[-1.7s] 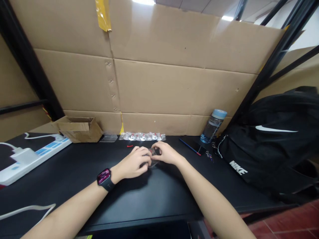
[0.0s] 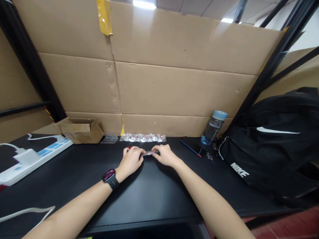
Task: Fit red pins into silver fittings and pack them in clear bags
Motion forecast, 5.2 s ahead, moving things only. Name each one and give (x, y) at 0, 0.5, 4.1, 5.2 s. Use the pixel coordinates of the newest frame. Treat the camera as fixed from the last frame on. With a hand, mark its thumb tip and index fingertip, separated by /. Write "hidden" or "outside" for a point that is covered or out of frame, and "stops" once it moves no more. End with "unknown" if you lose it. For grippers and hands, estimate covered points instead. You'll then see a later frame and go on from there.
small clear plastic bag: (149, 153) (150, 154) (152, 145) (152, 145)
round silver fitting with red pin: (149, 153) (150, 153) (151, 144) (151, 144)
round silver disc fitting: hidden hidden (164, 151) (160, 144)
small red pin: (129, 148) (129, 148) (135, 154) (142, 149)
left hand: (142, 156)/(146, 155) (144, 155)/(145, 153) (134, 152)/(135, 155) (141, 149)/(141, 149)

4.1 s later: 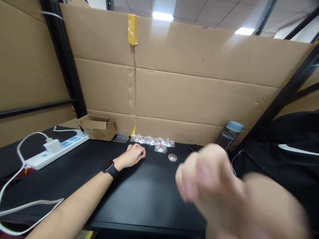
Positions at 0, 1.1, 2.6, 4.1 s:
round silver disc fitting: (172, 157) (170, 149) (156, 152) (158, 168)
small red pin: (145, 157) (151, 152) (152, 155) (143, 153)
left hand: (143, 154)/(144, 157) (151, 152)/(150, 153) (149, 149)/(152, 148) (142, 151)/(141, 153)

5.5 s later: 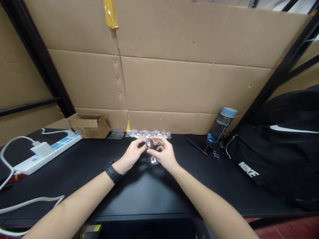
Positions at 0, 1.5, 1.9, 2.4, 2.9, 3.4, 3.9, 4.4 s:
round silver disc fitting: (155, 160) (155, 160) (155, 160) (154, 159) (155, 159) (153, 147) (151, 147) hidden
round silver disc fitting: (149, 143) (150, 148) (151, 149) (142, 156) (141, 155) (150, 147) (150, 147) hidden
small red pin: hidden (150, 150) (151, 154) (141, 154) hidden hidden hidden hidden
left hand: (151, 144)/(153, 142) (148, 148)/(149, 147) (151, 154)/(151, 155) (142, 154)/(142, 156) (143, 151)/(139, 154) (148, 144)/(148, 147) (145, 141)/(145, 141) (123, 139)/(122, 136)
right hand: (148, 150)/(152, 139) (152, 151)/(152, 153) (151, 153)/(152, 154) (157, 157)/(155, 158) (158, 156)/(158, 159) (153, 146)/(154, 148) (153, 146)/(152, 140) (154, 145)/(156, 139)

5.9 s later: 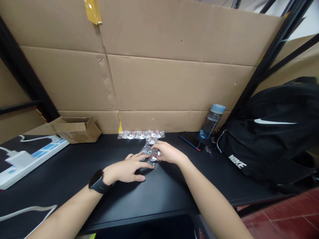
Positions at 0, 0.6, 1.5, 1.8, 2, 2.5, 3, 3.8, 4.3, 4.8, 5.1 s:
small clear plastic bag: (148, 157) (146, 156) (142, 156) (142, 156) (145, 154) (143, 148) (143, 149) (143, 148) (142, 147) (142, 152) (142, 155)
round silver disc fitting: (156, 155) (148, 148) (143, 149) (144, 148) (145, 148) (144, 148) (143, 148) (143, 147) (143, 147) (143, 151) (143, 154)
left hand: (144, 179)/(155, 168) (139, 171)/(147, 166) (132, 157)/(139, 153) (132, 158)/(142, 152) (132, 158)/(143, 149) (139, 152)/(143, 148) (139, 149)/(140, 145) (138, 147)/(139, 143) (138, 144)/(138, 142) (139, 152)/(140, 144) (140, 155)/(144, 148)
right hand: (157, 160)/(151, 151) (147, 151)/(148, 144) (152, 154)/(147, 149) (150, 154)/(148, 152) (152, 153)/(148, 150) (149, 150)/(148, 151) (150, 150)/(149, 149) (150, 149)/(145, 144) (147, 150)/(147, 142) (147, 152)/(146, 148) (149, 153)/(146, 146)

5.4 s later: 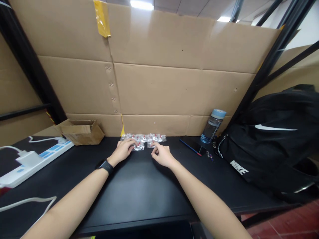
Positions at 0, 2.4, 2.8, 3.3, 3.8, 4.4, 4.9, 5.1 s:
small clear plastic bag: (152, 145) (152, 145) (152, 145) (151, 145) (155, 148) (156, 153) (155, 143) (152, 154)
round silver fitting with red pin: (152, 144) (152, 144) (152, 144) (154, 146) (157, 148) (158, 147) (157, 150) (157, 150)
left hand: (134, 147)/(137, 147) (145, 162)/(149, 155) (143, 161)/(149, 155) (142, 154)/(147, 151) (146, 160)/(152, 152) (147, 163)/(152, 157) (148, 150)/(148, 142) (149, 149)/(148, 140)
right hand: (153, 155)/(150, 148) (161, 153)/(160, 143) (159, 151)/(155, 141) (157, 151)/(151, 143) (159, 151)/(155, 149) (162, 142)/(159, 146) (166, 136)/(162, 137) (159, 140)/(157, 142)

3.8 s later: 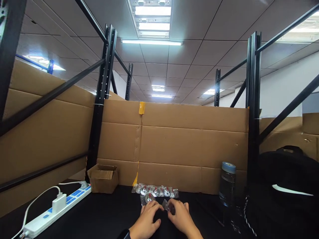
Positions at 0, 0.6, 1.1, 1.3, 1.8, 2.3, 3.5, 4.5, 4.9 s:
small clear plastic bag: (167, 205) (169, 213) (168, 197) (166, 211) (160, 201) (162, 201) (118, 193) stops
small clear plastic bag: (148, 199) (148, 199) (148, 199) (148, 199) hidden hidden (149, 204) (161, 195) (160, 197)
round silver disc fitting: (149, 198) (149, 198) hidden hidden hidden hidden hidden (165, 195) (161, 197)
left hand: (157, 224)/(163, 212) (158, 229)/(164, 220) (161, 206)/(160, 197) (162, 205)/(160, 193) (160, 206)/(160, 192) (158, 208)/(163, 210) (147, 203)/(150, 201) (153, 199)/(150, 190) (156, 199)/(156, 197)
right hand: (172, 212)/(167, 207) (174, 198)/(172, 203) (178, 189)/(174, 191) (171, 194)/(169, 197) (167, 201)/(172, 188) (166, 202)/(170, 192) (170, 205)/(168, 202) (171, 194)/(172, 198) (166, 200)/(168, 202)

